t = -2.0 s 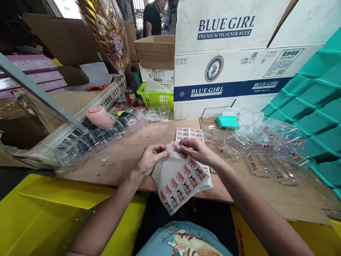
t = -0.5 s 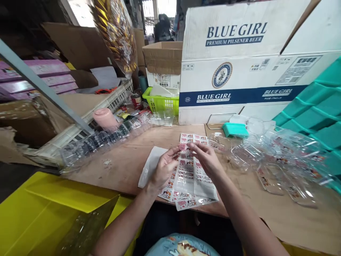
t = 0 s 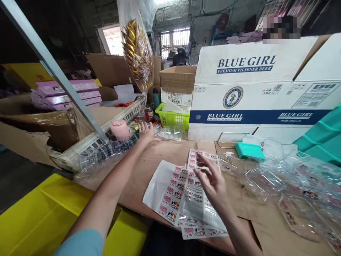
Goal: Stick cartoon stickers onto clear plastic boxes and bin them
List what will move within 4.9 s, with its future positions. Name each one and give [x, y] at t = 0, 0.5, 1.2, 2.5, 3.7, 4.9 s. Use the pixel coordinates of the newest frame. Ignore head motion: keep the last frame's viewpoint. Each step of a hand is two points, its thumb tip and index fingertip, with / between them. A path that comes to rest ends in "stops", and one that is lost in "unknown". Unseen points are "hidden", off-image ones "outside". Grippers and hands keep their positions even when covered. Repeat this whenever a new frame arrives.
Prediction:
stack of clear plastic boxes: [109, 151] [113, 149] hidden [138, 161] [139, 156] [139, 156]
clear plastic box: hidden hidden hidden [135, 208] [192, 198] [192, 200]
cartoon sticker: [198, 154] [208, 162] [185, 161] [153, 160] [196, 201] [194, 200]
left hand: [162, 138]/[154, 123] [104, 166]/[85, 144] unknown
right hand: [200, 169]/[200, 155] [206, 185]/[211, 166] [178, 190]/[184, 164] [144, 193]/[155, 164] [217, 230]/[203, 203] [210, 221]/[198, 201]

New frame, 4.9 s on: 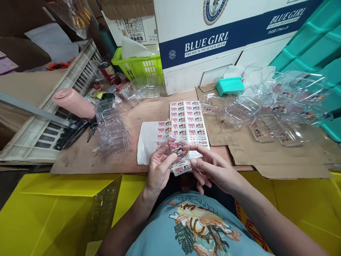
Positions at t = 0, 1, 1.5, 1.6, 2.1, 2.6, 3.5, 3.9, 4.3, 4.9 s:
cartoon sticker sheet: [155, 141] [155, 141] [160, 145] [161, 144] [173, 146] [181, 145] [167, 150] stops
clear plastic box: [175, 149] [198, 136] [281, 81] hidden hidden hidden hidden hidden hidden hidden
clear plastic box: hidden hidden hidden hidden hidden hidden hidden hidden [110, 152] [143, 153]
cartoon sticker: [177, 149] [197, 136] hidden hidden hidden hidden hidden hidden hidden hidden
cartoon sticker: hidden hidden hidden hidden [161, 124] [176, 117] [185, 106] [154, 117] [92, 118] [147, 154]
left hand: [177, 153]/[176, 144] [186, 142]/[184, 132] [158, 129]/[155, 126] [158, 126]/[155, 126] [161, 133]/[162, 132] [162, 133]/[165, 131] [155, 145]/[149, 125] [101, 161]/[107, 162] [107, 150]/[113, 148] [150, 157]/[150, 152]
right hand: [192, 160]/[182, 148] [211, 140]/[224, 110] [246, 95]/[260, 69] [205, 111]/[208, 86] [167, 126]/[165, 122] [180, 111]/[181, 117] [194, 108]/[193, 104] [156, 145]/[156, 117] [103, 149]/[95, 125] [174, 161]/[156, 150]

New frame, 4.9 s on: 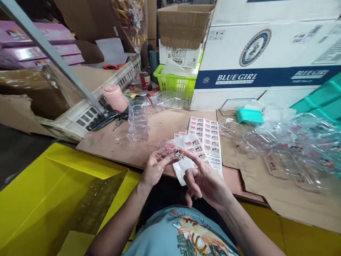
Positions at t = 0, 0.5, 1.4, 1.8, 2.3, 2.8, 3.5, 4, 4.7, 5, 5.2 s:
cartoon sticker sheet: [189, 155] [189, 155] [189, 155] [189, 155] [189, 155] [169, 152] [206, 151] [211, 155] [211, 155] [204, 146] [204, 146]
clear plastic box: [168, 151] [184, 152] [184, 153] [183, 150] [266, 130] hidden hidden hidden hidden hidden hidden
cartoon sticker: [175, 151] [186, 154] [185, 154] [185, 151] [266, 130] hidden hidden hidden hidden hidden hidden
cartoon sticker: hidden hidden hidden hidden hidden hidden hidden [202, 139] [206, 127] [229, 119] [216, 113]
left hand: [174, 156]/[173, 152] [193, 161]/[193, 154] [184, 152]/[188, 153] [184, 148]/[188, 150] [208, 151]/[209, 140] [166, 152]/[163, 147] [193, 144]/[192, 143] [197, 144]/[196, 146] [196, 144]/[205, 132] [164, 139]/[162, 126] [143, 136]/[141, 140]
right hand: [200, 163]/[181, 151] [211, 168]/[194, 155] [204, 165]/[190, 154] [196, 169]/[205, 147] [263, 135]/[288, 114] [222, 130]/[228, 117] [207, 139]/[203, 130] [206, 138]/[204, 142] [213, 130]/[212, 127] [234, 126]/[236, 121] [210, 137]/[218, 119]

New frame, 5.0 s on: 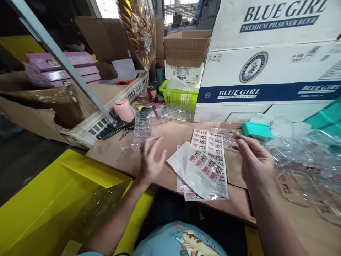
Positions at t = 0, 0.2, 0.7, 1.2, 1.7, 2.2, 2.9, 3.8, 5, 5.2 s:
clear plastic box: hidden [140, 147] [154, 154] [181, 157] [183, 156] [182, 157] [183, 156] [185, 156] [193, 162] [193, 162]
cartoon sticker: [229, 134] [216, 128] [182, 149] [185, 159] [185, 159] [184, 159] [185, 158] [168, 181] [194, 163] [194, 163]
left hand: [165, 152]/[163, 139] [145, 147]/[144, 151] [152, 152]/[155, 149] [187, 163]/[186, 159] [189, 164]/[189, 156] [187, 164]/[187, 158] [188, 162]/[188, 156] [190, 163]/[190, 160] [194, 166]/[195, 158] [194, 166]/[194, 158]
right hand: [235, 142]/[237, 137] [210, 152]/[218, 134] [192, 175]/[187, 152] [203, 190]/[193, 166] [200, 185]/[192, 164] [199, 183]/[191, 165] [198, 181]/[191, 164] [188, 221]/[177, 186] [213, 180]/[202, 168] [213, 180]/[201, 168]

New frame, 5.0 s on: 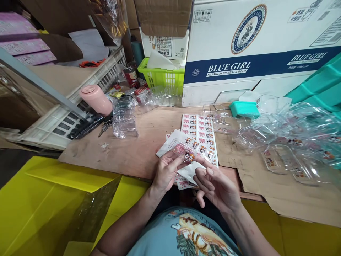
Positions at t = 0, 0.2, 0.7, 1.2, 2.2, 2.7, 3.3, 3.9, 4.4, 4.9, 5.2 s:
cartoon sticker sheet: [185, 153] [185, 153] [185, 153] [185, 153] [185, 153] [185, 153] [188, 155] [189, 149] [189, 152] [195, 152] [187, 142]
clear plastic box: [184, 153] [184, 153] [184, 153] [183, 153] [183, 152] [187, 149] [322, 118] hidden hidden hidden hidden
cartoon sticker: hidden hidden hidden hidden hidden hidden hidden [184, 136] [188, 141] [207, 134] [196, 135]
left hand: [185, 157]/[186, 148] [185, 157]/[185, 148] [185, 156]/[184, 147] [185, 157]/[185, 149] [179, 149]/[181, 151] [184, 150]/[186, 149] [173, 146]/[168, 141] [177, 146]/[175, 141] [187, 149]/[184, 144] [180, 146]/[176, 139] [196, 151]/[196, 134]
right hand: [207, 170]/[194, 159] [207, 170]/[193, 159] [206, 168]/[193, 157] [204, 167]/[193, 157] [201, 166]/[192, 156] [200, 170]/[200, 149] [299, 115]/[327, 93] [194, 133]/[193, 135] [188, 149]/[186, 149] [214, 134]/[212, 139] [205, 138]/[201, 142]

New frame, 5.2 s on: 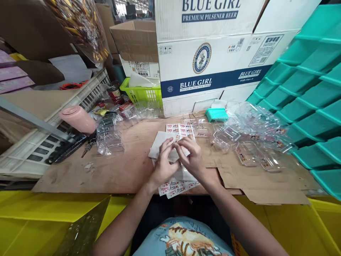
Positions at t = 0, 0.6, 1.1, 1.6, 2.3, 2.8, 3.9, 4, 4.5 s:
clear plastic box: hidden hidden [113, 154] [135, 157] [161, 164] [165, 164] stops
cartoon sticker: [175, 143] [184, 134] [162, 138] [151, 136] [172, 162] [169, 165] stops
left hand: [178, 158]/[176, 142] [146, 160]/[136, 144] [111, 147]/[112, 152] [145, 171]/[145, 159] [159, 160]/[161, 156] [171, 170]/[171, 164] [171, 169]/[170, 164] [170, 169]/[170, 164] [164, 163]/[167, 163]
right hand: [181, 145]/[179, 149] [192, 141]/[191, 136] [162, 166]/[162, 142] [150, 162]/[152, 136] [191, 197]/[179, 167] [190, 189]/[179, 170] [187, 183]/[177, 170] stops

